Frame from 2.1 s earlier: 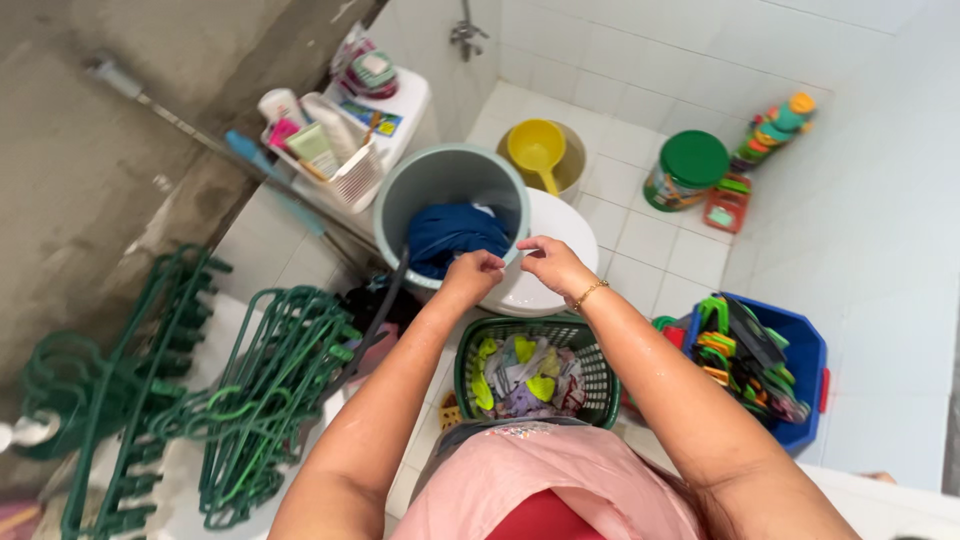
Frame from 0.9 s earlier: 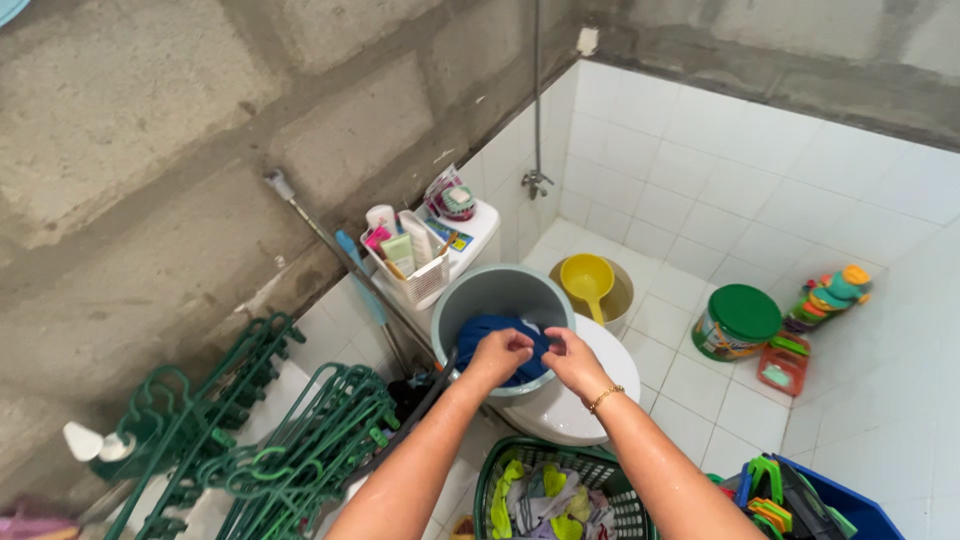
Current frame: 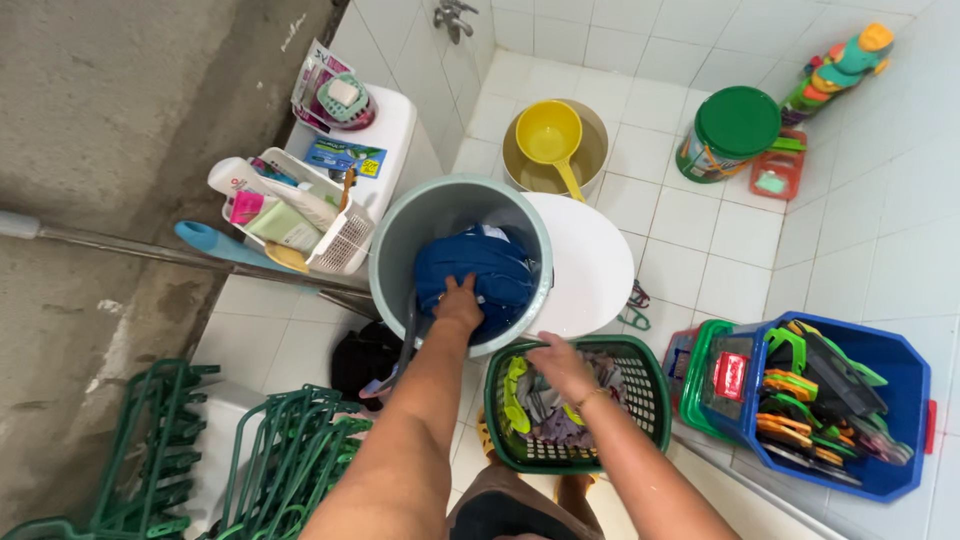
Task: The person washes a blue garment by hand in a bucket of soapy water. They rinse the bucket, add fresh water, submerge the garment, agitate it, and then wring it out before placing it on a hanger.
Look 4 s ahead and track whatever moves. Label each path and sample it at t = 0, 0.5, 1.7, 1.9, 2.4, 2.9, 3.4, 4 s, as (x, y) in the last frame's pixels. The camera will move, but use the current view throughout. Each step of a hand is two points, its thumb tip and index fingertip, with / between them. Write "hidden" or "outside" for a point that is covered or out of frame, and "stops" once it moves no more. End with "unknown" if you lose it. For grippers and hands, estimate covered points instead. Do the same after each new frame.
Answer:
grey-green plastic bucket: (461, 264) (465, 288) (509, 292) (507, 296) (512, 306) (512, 306) (519, 277) (518, 289)
blue garment with white trim: (474, 276) (476, 299) (509, 305) (509, 305) (508, 303) (496, 268) (526, 295) (511, 302)
dark grey hose: (406, 342) (406, 342) (406, 342) (406, 342) (406, 342) (406, 342) (406, 342) (454, 267)
left hand: (478, 314)/(471, 275) (492, 299)/(488, 288) (478, 373)/(497, 365) (502, 384)/(500, 360) (511, 309)/(516, 290) (485, 262)/(496, 234) (510, 298)/(507, 289) (452, 276)/(447, 260)
right hand: (533, 354)/(540, 335) (539, 334)/(539, 331) (549, 354)/(548, 357) (547, 362)/(547, 367) (571, 384)/(567, 372) (590, 307)/(595, 285) (561, 363)/(599, 312) (536, 324)/(549, 299)

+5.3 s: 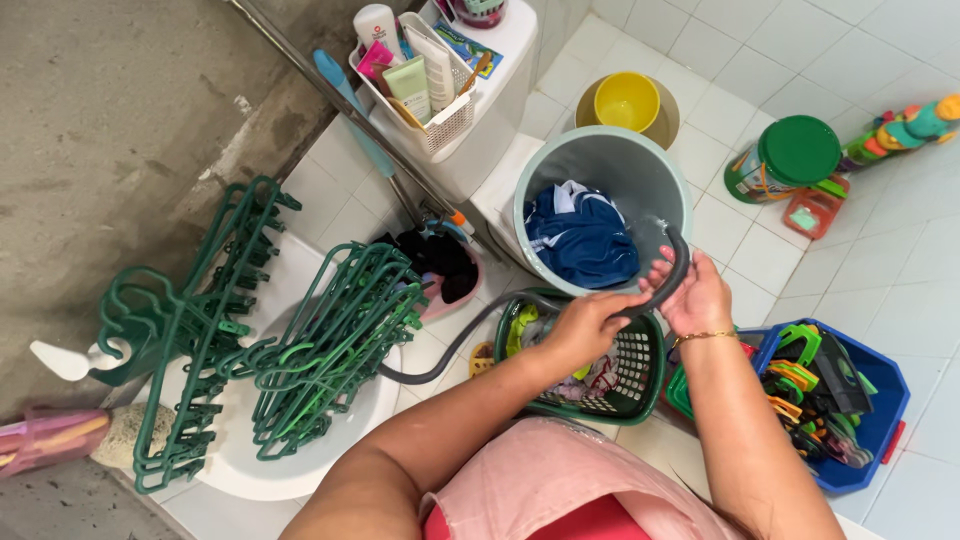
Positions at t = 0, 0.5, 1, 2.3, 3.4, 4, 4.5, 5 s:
dark grey hose: (578, 307) (592, 332) (635, 307) (571, 266) (538, 347) (494, 346) (522, 429) (536, 397)
left hand: (629, 320)/(648, 292) (602, 266)/(606, 257) (669, 177)/(661, 186) (634, 220)/(635, 201) (624, 345)/(621, 325) (559, 372)/(557, 354) (596, 326)/(596, 338) (590, 366)/(591, 381)
right hand: (692, 255)/(660, 256) (678, 244)/(660, 246) (673, 245)/(647, 244) (622, 178)/(608, 176) (655, 346)/(645, 343) (577, 341)/(565, 352) (586, 410)/(576, 393) (615, 393)/(606, 387)

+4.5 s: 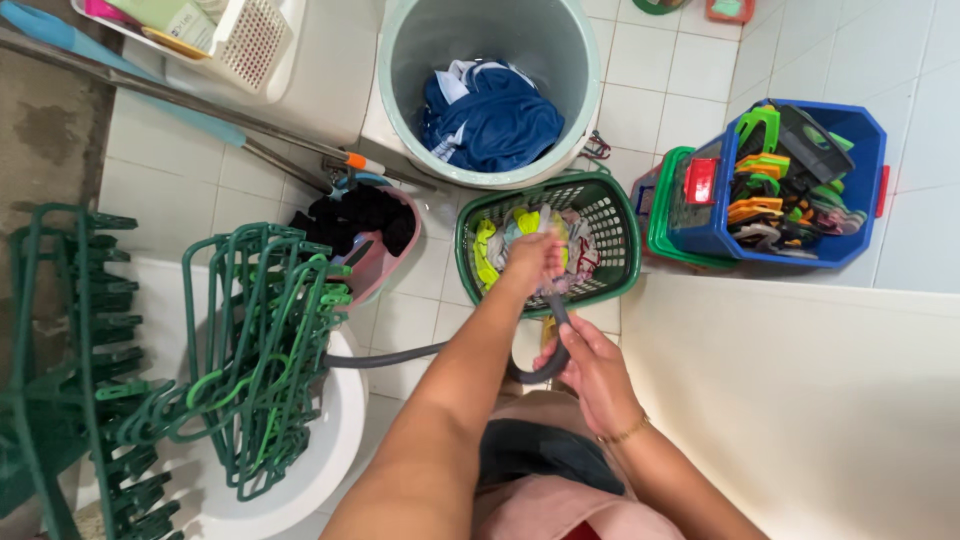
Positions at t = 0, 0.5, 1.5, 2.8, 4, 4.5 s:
dark grey hose: (518, 372) (527, 330) (461, 259) (485, 195) (414, 195) (458, 211)
left hand: (554, 232)/(560, 245) (563, 276)/(571, 290) (480, 179)/(469, 154) (519, 33)/(529, 50) (418, 3)/(416, 24) (486, 78)/(488, 82)
right hand: (566, 328)/(552, 313) (592, 294)/(582, 291) (557, 211)/(552, 207) (495, 200)/(481, 170) (535, 209)/(529, 197) (466, 199)/(472, 140)

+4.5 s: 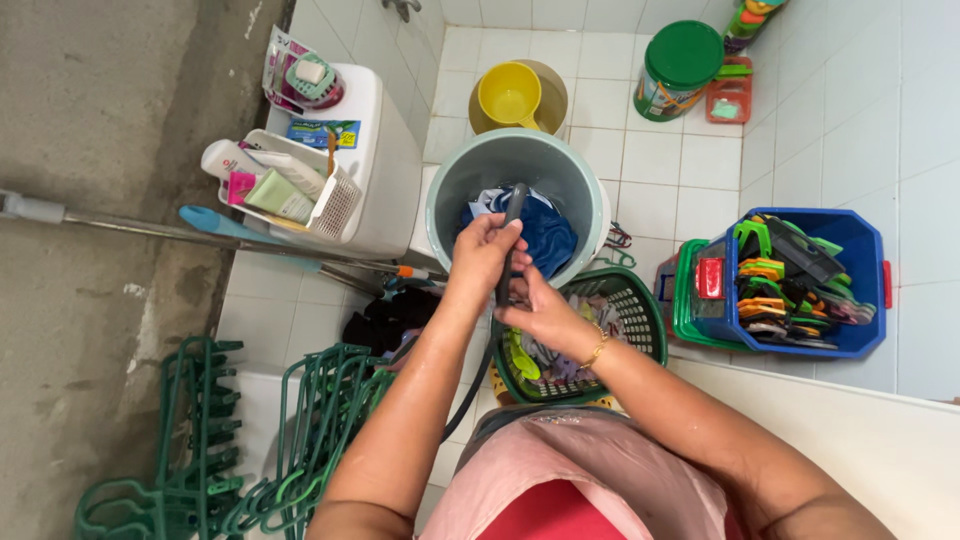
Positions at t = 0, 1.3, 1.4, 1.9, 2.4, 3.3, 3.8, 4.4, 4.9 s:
dark grey hose: (497, 322) (502, 330) (495, 333) (547, 319) (569, 334) (565, 335) (540, 333) (546, 342) (540, 308)
left hand: (513, 220)/(515, 220) (449, 228)/(462, 232) (444, 236)/(461, 242) (530, 254)/(525, 250) (507, 195)/(528, 209) (513, 230)/(516, 229) (502, 275)/(504, 269) (499, 226)/(507, 219) (527, 236)/(536, 236)
right hand: (502, 312)/(505, 264) (519, 315)/(503, 280) (511, 315)/(497, 282) (540, 287)/(534, 247) (573, 293)/(578, 254) (571, 287)/(572, 251) (543, 269)/(549, 236) (548, 301)/(547, 264) (560, 249)/(565, 230)

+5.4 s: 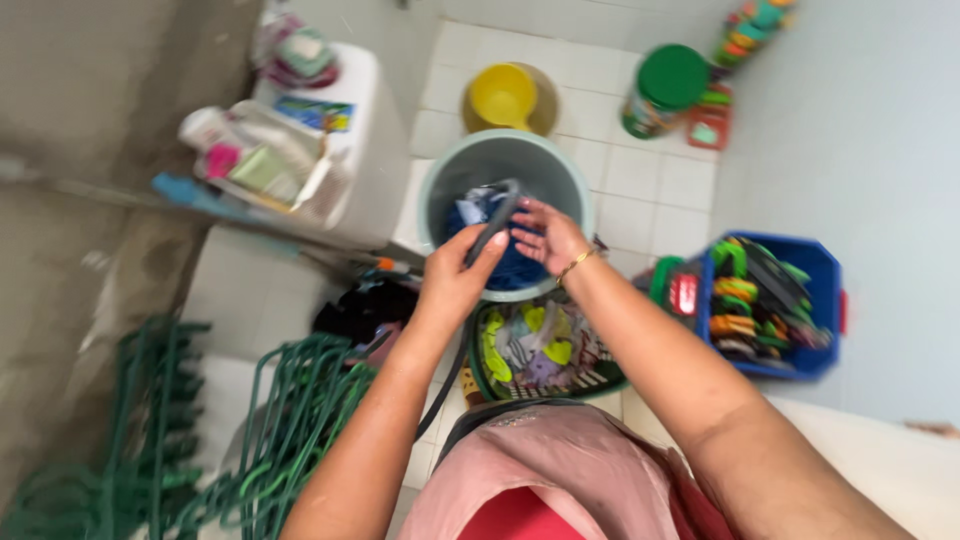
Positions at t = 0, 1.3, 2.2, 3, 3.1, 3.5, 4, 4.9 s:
blue garment with white trim: (499, 240) (499, 240) (499, 240) (523, 207) (516, 205) (514, 225) (517, 237) (500, 229)
dark grey hose: (463, 322) (491, 243) (550, 328) (556, 322) (552, 315) (551, 283) (569, 278) (549, 294)
left hand: (503, 242)/(499, 234) (494, 229)/(500, 224) (549, 214)/(547, 216) (498, 218)/(519, 195) (478, 214)/(504, 190) (539, 189)/(539, 180) (544, 218)/(544, 195) (474, 241)/(485, 226)
right hand: (533, 210)/(519, 203) (515, 244)/(490, 255) (557, 328)/(564, 287) (574, 312)/(581, 283) (566, 302)/(572, 272) (560, 259)/(556, 252) (578, 262)/(579, 240) (568, 261)/(573, 234)

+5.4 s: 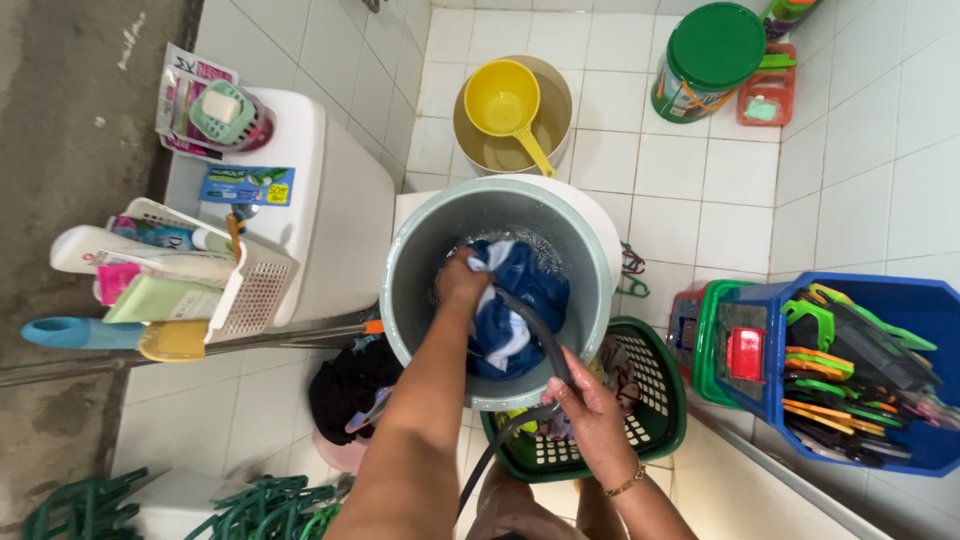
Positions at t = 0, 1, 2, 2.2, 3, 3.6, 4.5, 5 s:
blue garment with white trim: (510, 307) (489, 308) (497, 289) (491, 292) (487, 316) (487, 316) (497, 323) hidden
dark grey hose: (537, 413) (544, 410) (557, 401) (550, 407) (374, 424) (558, 394) (559, 436) (504, 464)
left hand: (493, 278)/(474, 254) (532, 333)/(513, 287) (533, 284)/(515, 258) (528, 308)/(521, 296) (380, 441)/(362, 417) (539, 446)/(548, 415) (519, 300)/(531, 287) unknown
right hand: (551, 384)/(554, 347) (558, 378)/(563, 340) (565, 354)/(565, 325) (555, 356)/(553, 329) (498, 256)/(488, 243) (572, 296)/(560, 306) (602, 381)/(600, 331) (576, 383)/(580, 334)

